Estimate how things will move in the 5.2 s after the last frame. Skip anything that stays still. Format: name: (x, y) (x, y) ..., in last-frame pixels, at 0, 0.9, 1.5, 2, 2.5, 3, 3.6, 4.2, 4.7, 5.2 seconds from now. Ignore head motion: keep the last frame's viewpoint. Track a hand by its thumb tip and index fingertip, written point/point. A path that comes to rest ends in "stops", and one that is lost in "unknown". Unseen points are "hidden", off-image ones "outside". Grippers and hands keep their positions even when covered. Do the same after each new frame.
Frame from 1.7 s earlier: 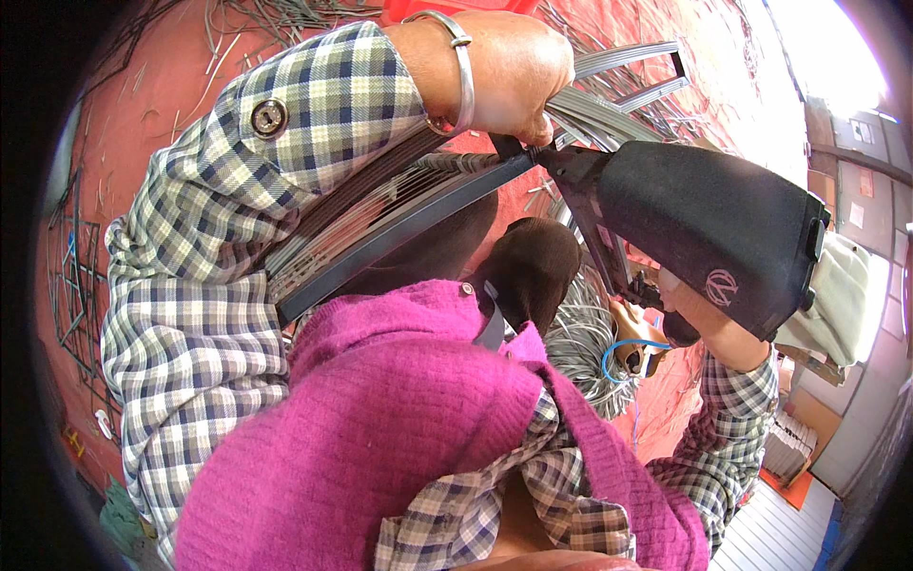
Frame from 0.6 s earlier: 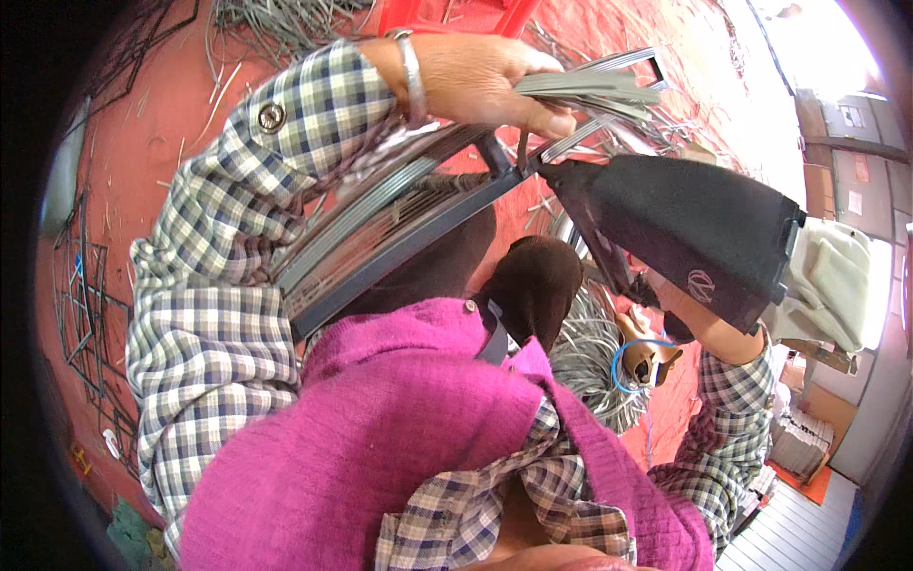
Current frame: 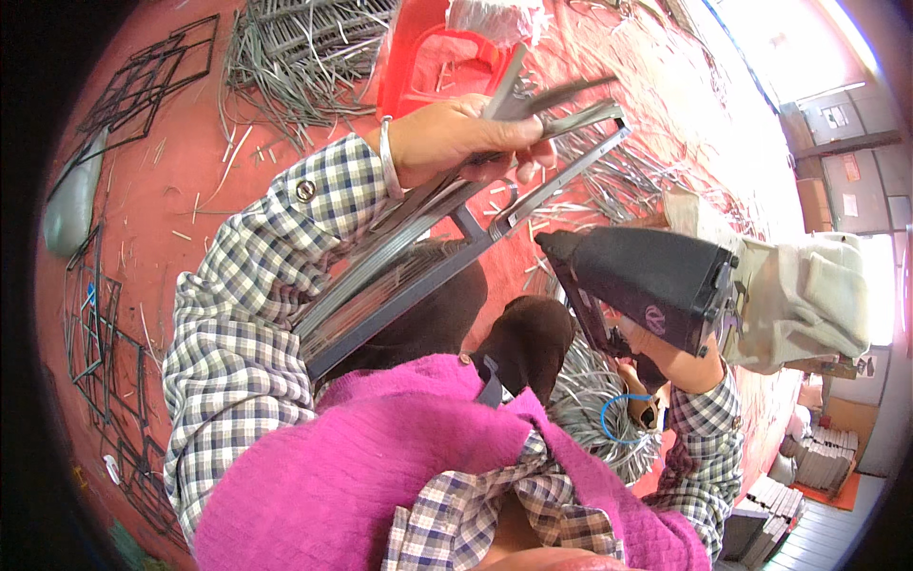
black pneumatic staple gun: (638, 285) (640, 301) (650, 302) (651, 297) (640, 290) (633, 281) (643, 290) (640, 294) (625, 286) (637, 308)
bundle of gray plastic rattan strips: (514, 108) (520, 154) (522, 146) (510, 145) (507, 149) (503, 150) (530, 107) (532, 127) (528, 65) (527, 171)
left hand: (545, 125)/(544, 158) (506, 183)/(498, 176) (500, 176)/(488, 160) (486, 186)/(470, 168) (483, 191)/(470, 174) (478, 192)/(468, 177) (530, 138)/(515, 127) (545, 178)/(536, 172) (551, 84)/(557, 105) (515, 205)/(508, 191)
right hand: (621, 330)/(627, 288) (617, 348)/(619, 324) (628, 335)/(635, 323) (626, 338)/(633, 322) (626, 336)/(632, 315) (622, 336)/(623, 311) (619, 333)/(616, 317) (613, 347)/(622, 309) (607, 328)/(616, 291) (610, 347)/(623, 318)

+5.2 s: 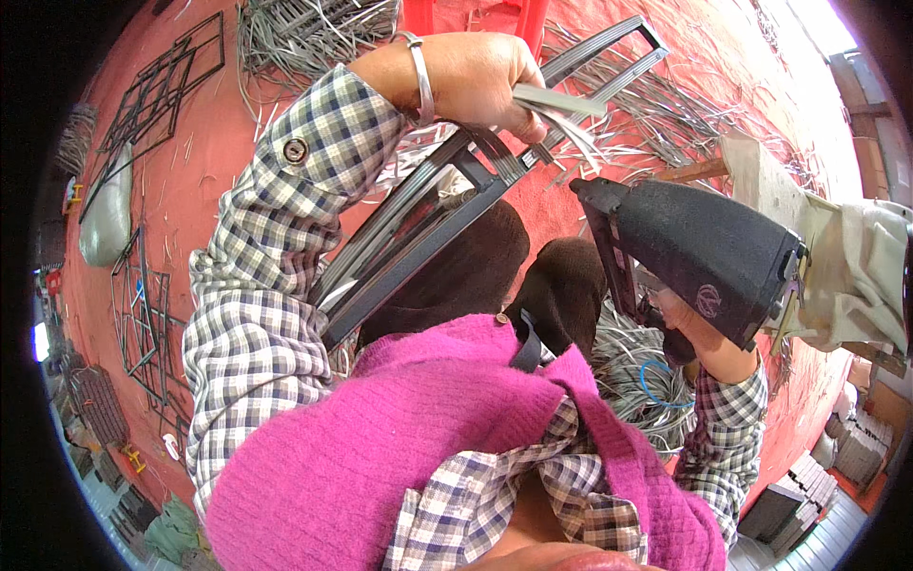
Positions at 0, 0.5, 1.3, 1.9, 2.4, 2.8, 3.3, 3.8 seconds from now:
black pneumatic staple gun: (688, 260) hidden hidden hidden (690, 235) (693, 250) (695, 254) (680, 267)
bundle of gray plastic rattan strips: (549, 104) (539, 119) (542, 125) (538, 105) (567, 55) (529, 89) (541, 77) (507, 30)
dark metal frame partly woven with strips: (478, 171) (475, 176) (472, 179) (476, 175) (477, 184) (471, 186) (468, 189) (492, 186)
left hand: (538, 142)/(532, 127) (516, 153)/(512, 137) (510, 156)/(502, 142) (528, 141)/(518, 130) (597, 95)/(587, 101) (533, 138)/(513, 131) (552, 105)/(564, 89) (586, 66)/(589, 83)

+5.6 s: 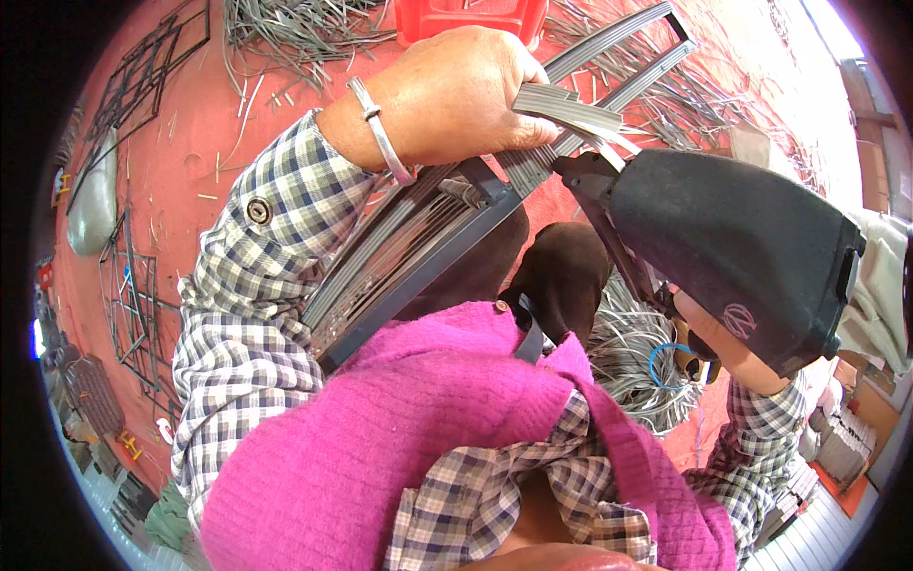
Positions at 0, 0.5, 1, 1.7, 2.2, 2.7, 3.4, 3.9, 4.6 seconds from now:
black pneumatic staple gun: hidden hidden hidden (728, 229) (757, 225) (777, 234) (782, 263) stops
bundle of gray plastic rattan strips: (559, 108) (554, 102) (576, 1) (558, 2) outside outside hidden outside (620, 11)
dark metal frame partly woven with strips: (485, 183) (479, 182) (486, 174) (485, 174) (484, 168) (486, 163) (472, 180) (477, 164) (489, 180)
left hand: (541, 139)/(526, 115) (542, 137)/(523, 114) (631, 45)/(615, 69) (590, 22)/(611, 41) outside outside unknown

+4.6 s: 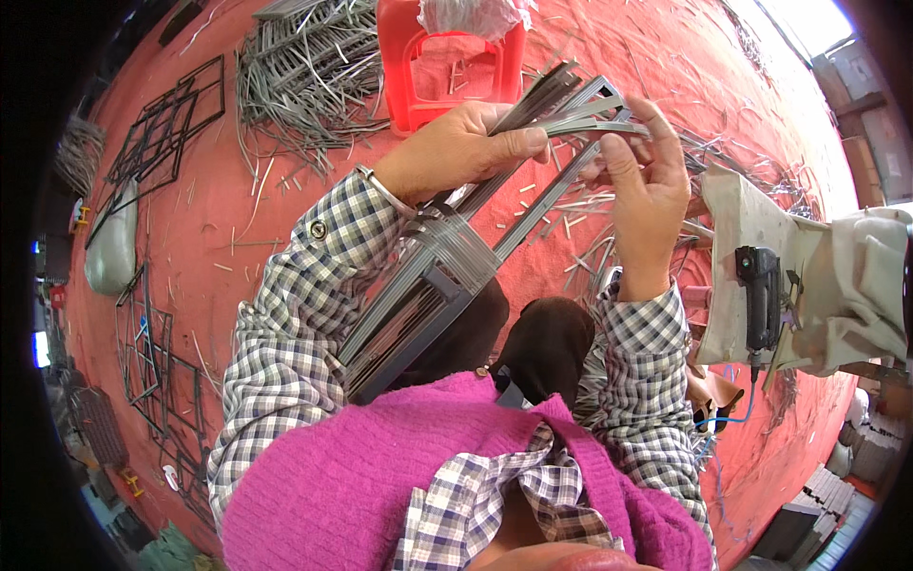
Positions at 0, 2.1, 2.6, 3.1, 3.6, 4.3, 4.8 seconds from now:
black pneumatic staple gun: (760, 297) (760, 297) (760, 280) (739, 318) (664, 305) (656, 283) (684, 295)
bundle of gray plastic rattan strips: (539, 114) (490, 197) (499, 199) (514, 195) (527, 196) (535, 195) (547, 122)
left hand: (548, 127)/(540, 157) (472, 221)/(467, 207) (469, 226)/(467, 204) (477, 222)/(472, 204) (488, 220)/(476, 203) (491, 219)/(481, 202) (559, 181)/(545, 180)
right hand: (609, 136)/(607, 118) (626, 257)/(625, 243) (756, 307)/(778, 295) (747, 324)/(742, 335) (652, 366)/(652, 342) (653, 332)/(653, 324) (661, 367)/(648, 332)

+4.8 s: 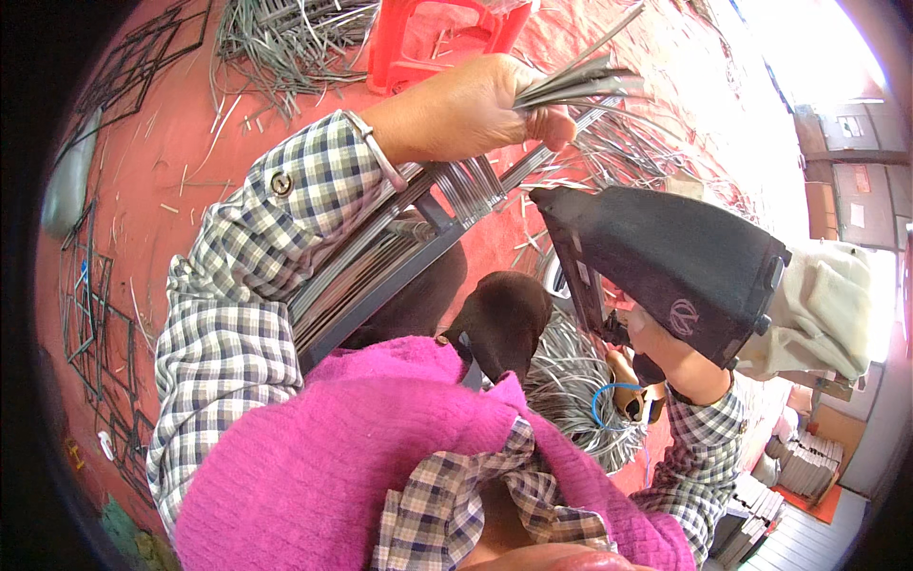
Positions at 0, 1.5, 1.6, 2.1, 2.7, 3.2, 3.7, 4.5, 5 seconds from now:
black pneumatic staple gun: (663, 271) (665, 287) (665, 286) (662, 290) (659, 295) (661, 291) (654, 288) (648, 282) (648, 269)
bundle of gray plastic rattan strips: (564, 89) (511, 121) (507, 112) (516, 88) (507, 141) (520, 128) (524, 124) (517, 130) (510, 122)
dark metal frame partly woven with strips: (435, 214) (439, 222) (437, 222) (440, 224) (428, 223) (423, 219) (420, 228) (416, 238) (414, 233)
left hand: (564, 144)/(547, 142) (505, 160)/(515, 139) (501, 153)/(505, 130) (529, 135)/(539, 128) (478, 144)/(498, 139) (494, 152)/(482, 147) (490, 162)/(487, 163) (483, 162)/(468, 164) (479, 165)/(461, 173)
right hand: (628, 340)/(620, 305) (625, 344)/(634, 306) (625, 348)/(629, 313) (622, 350)/(625, 315) (626, 327)/(639, 289) (625, 325)/(631, 296) (619, 330)/(622, 303) (614, 327)/(612, 304) (623, 322)/(612, 306)

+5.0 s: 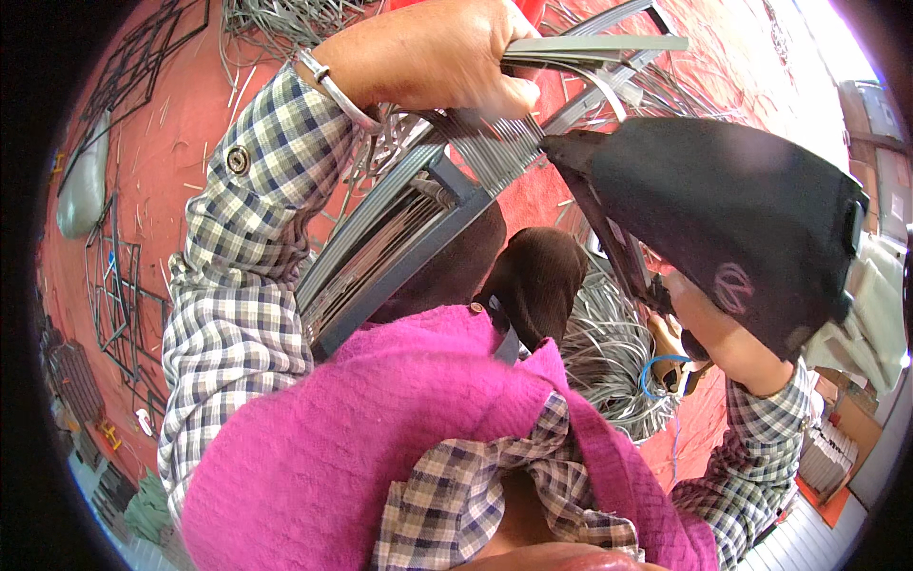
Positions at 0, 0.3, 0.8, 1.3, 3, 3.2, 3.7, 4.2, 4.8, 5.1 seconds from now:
black pneumatic staple gun: (713, 231) (734, 216) (746, 254) (743, 255) (824, 266) stops
bundle of gray plastic rattan strips: (564, 54) (543, 38) outside (485, 10) (597, 40) (567, 15) (688, 12) (699, 26) (713, 43) (723, 48)
dark metal frame partly woven with strips: (454, 181) (452, 171) (438, 154) (431, 130) (531, 162) (518, 146) (517, 158) (509, 162) (515, 185) (515, 190)
single gray plastic rattan strip: hidden hidden hidden hidden (695, 101) (677, 150) hidden hidden hidden hidden
left hand: (529, 102)/(508, 112) (547, 78)/(493, 87) (521, 31)/(488, 38) (498, 39)/(478, 43) outside/(694, 14) outside (708, 46)/(675, 56) (701, 59)/(686, 57) (708, 72)/(687, 65) (716, 78)/(693, 71)
right hand: (687, 289)/(677, 270) (721, 261)/(723, 238) (742, 272)/(763, 265) (733, 274)/(755, 261) (798, 149)/(793, 149) (799, 255)/(806, 248) (791, 372)/(778, 364) (680, 155)/(638, 201) (671, 155)/(625, 206) (659, 158)/(619, 211)

